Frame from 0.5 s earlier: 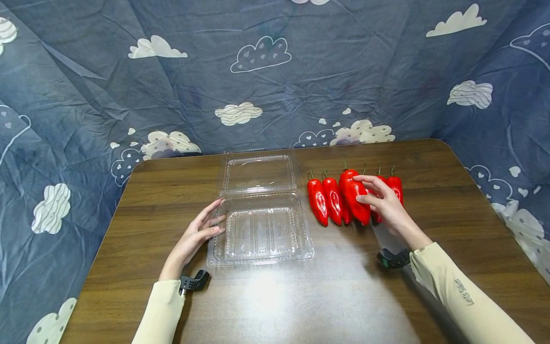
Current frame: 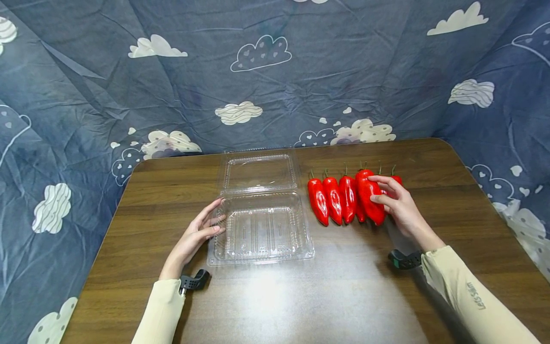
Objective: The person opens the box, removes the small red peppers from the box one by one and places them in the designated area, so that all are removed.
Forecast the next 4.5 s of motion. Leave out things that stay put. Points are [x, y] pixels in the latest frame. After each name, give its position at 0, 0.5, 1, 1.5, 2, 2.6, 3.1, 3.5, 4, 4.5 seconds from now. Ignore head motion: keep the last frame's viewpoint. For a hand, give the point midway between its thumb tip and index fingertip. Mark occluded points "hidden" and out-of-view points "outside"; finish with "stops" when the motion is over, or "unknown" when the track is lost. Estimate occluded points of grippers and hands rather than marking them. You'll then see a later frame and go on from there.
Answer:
red pepper: [370, 197] [383, 196] [395, 194] [403, 194] [411, 195] [415, 196] stops
right hand: [375, 185] [389, 185] [401, 182] [409, 181] [416, 183] [420, 184] stops

